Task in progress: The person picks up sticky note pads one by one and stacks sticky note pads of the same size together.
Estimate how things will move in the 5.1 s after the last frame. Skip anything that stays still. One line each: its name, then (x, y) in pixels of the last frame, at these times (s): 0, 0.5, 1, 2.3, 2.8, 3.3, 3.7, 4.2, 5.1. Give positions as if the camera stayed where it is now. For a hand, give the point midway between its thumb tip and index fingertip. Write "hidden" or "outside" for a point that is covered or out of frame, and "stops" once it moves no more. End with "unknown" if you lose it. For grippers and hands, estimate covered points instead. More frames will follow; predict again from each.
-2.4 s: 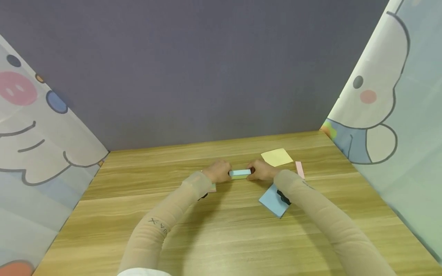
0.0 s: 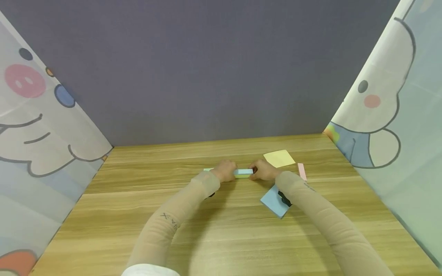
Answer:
right hand: (249, 178) (250, 179) (249, 180) (271, 167) (284, 169) (298, 170) (304, 182) (303, 179) (303, 177)

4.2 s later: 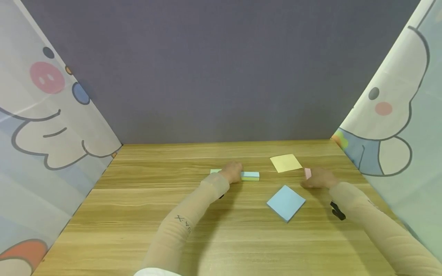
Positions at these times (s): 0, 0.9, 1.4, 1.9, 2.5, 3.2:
narrow pink sticky note pad: (309, 177) (308, 176) (306, 175) (304, 175) stops

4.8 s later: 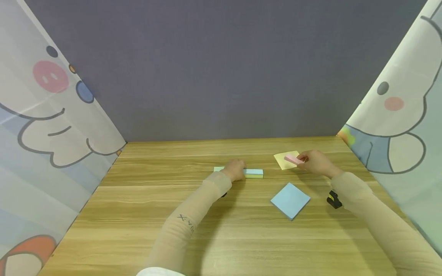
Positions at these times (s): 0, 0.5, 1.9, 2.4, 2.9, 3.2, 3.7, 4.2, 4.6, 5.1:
narrow pink sticky note pad: (294, 160) (286, 162) (264, 165) (257, 167) (254, 170) stops
right hand: (301, 165) (292, 167) (270, 170) (261, 172) (258, 174) (258, 175) (257, 176) stops

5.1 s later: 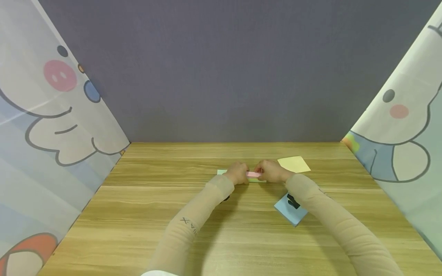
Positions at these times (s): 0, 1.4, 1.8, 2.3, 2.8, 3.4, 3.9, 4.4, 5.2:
right hand: (258, 179) (262, 178) stops

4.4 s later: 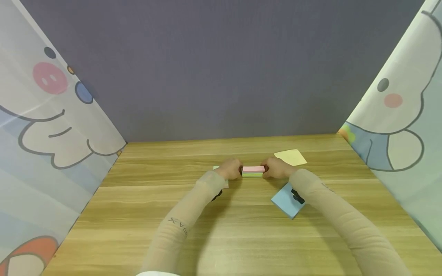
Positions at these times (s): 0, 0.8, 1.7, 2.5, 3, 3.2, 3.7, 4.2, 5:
left hand: (242, 178) (245, 177) (245, 177) (245, 174) (245, 173) (245, 173) (248, 176) (268, 209) (276, 229)
right hand: (263, 177) (260, 176) (259, 176) (260, 177) (259, 175) (259, 171) (272, 170) (300, 198) (315, 208)

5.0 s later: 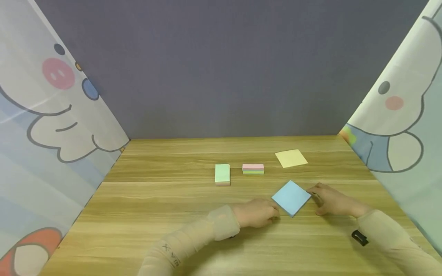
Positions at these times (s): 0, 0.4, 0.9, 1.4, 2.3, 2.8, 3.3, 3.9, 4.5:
left hand: (277, 226) (278, 225) (279, 225) (279, 218) (280, 217) (276, 212) (281, 208) (280, 212) (275, 206)
right hand: (315, 207) (315, 209) (314, 209) (313, 210) (306, 202) (306, 204) (302, 194) (300, 195) (298, 195)

